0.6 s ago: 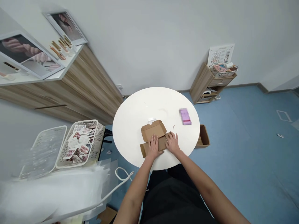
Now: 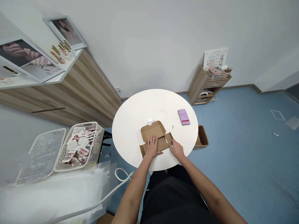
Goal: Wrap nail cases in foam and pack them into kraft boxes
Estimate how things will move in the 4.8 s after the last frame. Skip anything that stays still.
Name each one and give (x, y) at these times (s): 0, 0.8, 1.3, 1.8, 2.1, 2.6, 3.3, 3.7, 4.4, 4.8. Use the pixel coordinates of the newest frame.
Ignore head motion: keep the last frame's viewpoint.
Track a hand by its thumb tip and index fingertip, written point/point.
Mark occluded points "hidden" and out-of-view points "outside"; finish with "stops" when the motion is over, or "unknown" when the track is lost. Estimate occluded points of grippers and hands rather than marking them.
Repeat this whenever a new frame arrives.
kraft cardboard mailer box: (156, 139) (155, 138) (155, 138) (157, 139) (161, 138) (160, 139) (162, 138) (161, 138) (143, 143) (137, 140)
left hand: (162, 152)/(157, 136) (161, 152)/(158, 136) (161, 152)/(157, 136) (163, 153)/(160, 137) (165, 154)/(163, 137) (146, 150)/(146, 150) (156, 146)/(155, 147) (153, 146)/(155, 145) (150, 154)/(142, 144) (143, 151)/(133, 143)
right hand: (171, 144)/(170, 143) (174, 141)/(171, 141) (165, 142)/(167, 142) (168, 143)/(169, 140) (166, 153)/(163, 138) (167, 154)/(163, 137) (167, 154)/(163, 137) (167, 154)/(162, 137) (155, 155)/(145, 141) (153, 127)/(153, 121)

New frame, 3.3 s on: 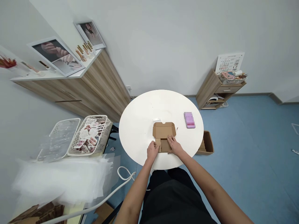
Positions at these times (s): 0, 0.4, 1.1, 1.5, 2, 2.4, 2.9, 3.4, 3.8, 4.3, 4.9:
kraft cardboard mailer box: (164, 138) (164, 137) (146, 140) (140, 137) (142, 136) (155, 133) (159, 131) (160, 132) (160, 132) (162, 139) (162, 143)
foam-wrapped nail case: (157, 121) (157, 121) (157, 121) (155, 123) (156, 126) (158, 138) (162, 138) (163, 138) (163, 138) (163, 142) hidden
left hand: (158, 145)/(157, 145) (155, 144)/(157, 144) (151, 152)/(145, 141) (145, 148)/(137, 139) (148, 147)/(139, 137) (159, 145)/(152, 133) (162, 144)/(157, 131) (146, 130)/(145, 129) (151, 127)/(148, 124) (153, 142)/(154, 134) (158, 152)/(154, 142)
right hand: (168, 154)/(166, 137) (168, 154)/(165, 137) (156, 153)/(148, 139) (158, 126)/(158, 120) (158, 127)/(161, 126) (161, 139)/(164, 135) (164, 139)/(166, 137) (168, 120)/(168, 124) (166, 120)/(166, 121) (174, 136)/(167, 132) (173, 150)/(170, 139)

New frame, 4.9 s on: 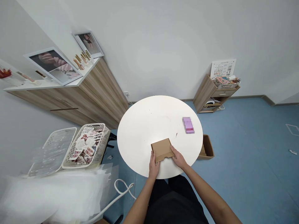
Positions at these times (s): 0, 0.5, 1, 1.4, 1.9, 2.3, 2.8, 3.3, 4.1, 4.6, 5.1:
kraft cardboard mailer box: (163, 150) (161, 144) (160, 144) (160, 144) (160, 145) (161, 145) (160, 145) (163, 146) (233, 139) (206, 136) (198, 137)
left hand: (158, 160)/(154, 150) (151, 143)/(153, 142) (150, 141)/(150, 142) (150, 145)/(152, 142) (150, 146)/(152, 143) (151, 146)/(152, 143) (151, 149)/(153, 143) (155, 148)/(156, 140) (223, 143)/(219, 136) (203, 148)/(200, 144) (199, 150)/(196, 144)
right hand: (174, 157)/(170, 146) (171, 139)/(168, 138) (168, 139)/(167, 141) (169, 142)/(167, 142) (169, 141)/(171, 146) (171, 143)/(170, 146) (171, 145)/(168, 140) (172, 149)/(169, 142) (243, 143)/(239, 136) (210, 137)/(208, 135) (198, 138)/(196, 135)

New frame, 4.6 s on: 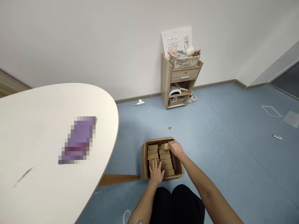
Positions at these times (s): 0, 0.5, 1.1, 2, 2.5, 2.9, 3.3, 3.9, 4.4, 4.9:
left hand: (163, 171)/(160, 161) (165, 169)/(161, 159) (165, 172)/(162, 166) outside unknown
right hand: (172, 149)/(169, 144) (163, 149)/(161, 145) (161, 155)/(160, 151) outside unknown

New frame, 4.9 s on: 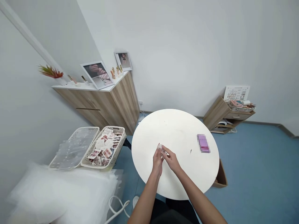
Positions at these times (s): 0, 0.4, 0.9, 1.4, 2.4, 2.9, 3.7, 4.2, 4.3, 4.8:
clear plastic hinged nail case: (162, 151) (166, 151) (168, 151) (165, 151) (157, 156) (157, 156) (157, 156) (163, 151) (163, 151) (163, 156)
card of press-on nails: hidden hidden hidden hidden hidden (96, 152) (159, 154) (160, 154) (161, 154) (163, 157)
left hand: (160, 149)/(160, 144) (165, 150)/(164, 146) (164, 148)/(163, 146) (159, 149)/(159, 150) (115, 169)/(109, 162) (115, 170)/(109, 162) (157, 164)/(155, 152) (160, 160)/(158, 150) (161, 160)/(158, 150) (160, 166)/(159, 155)
right hand: (162, 153)/(161, 146) (167, 153)/(165, 147) (172, 150)/(166, 147) (172, 149)/(171, 151) (111, 151)/(112, 149) (104, 149)/(107, 150) (163, 151)/(163, 151) (172, 152)/(172, 150) (173, 152)/(173, 151) (168, 160)/(164, 157)

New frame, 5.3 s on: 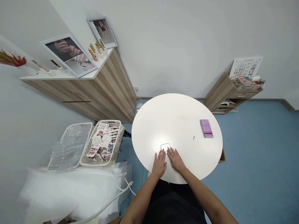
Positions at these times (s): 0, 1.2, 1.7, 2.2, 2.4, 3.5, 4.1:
clear plastic hinged nail case: (165, 149) (165, 147) (166, 144) (171, 128) (171, 128) (172, 130) (172, 130)
card of press-on nails: (165, 149) (165, 147) (165, 143) (171, 129) (171, 128) (172, 130) (172, 130)
white foam sheet: hidden hidden hidden hidden hidden (75, 203) (62, 208)
left hand: (165, 162)/(167, 151) (161, 146)/(161, 145) (164, 141)/(161, 136) unknown
right hand: (173, 158)/(166, 150) (167, 151)/(164, 143) (168, 138)/(167, 139) (173, 125)/(172, 125) (175, 125)/(173, 123) (87, 204)/(82, 205) (93, 178)/(84, 184)

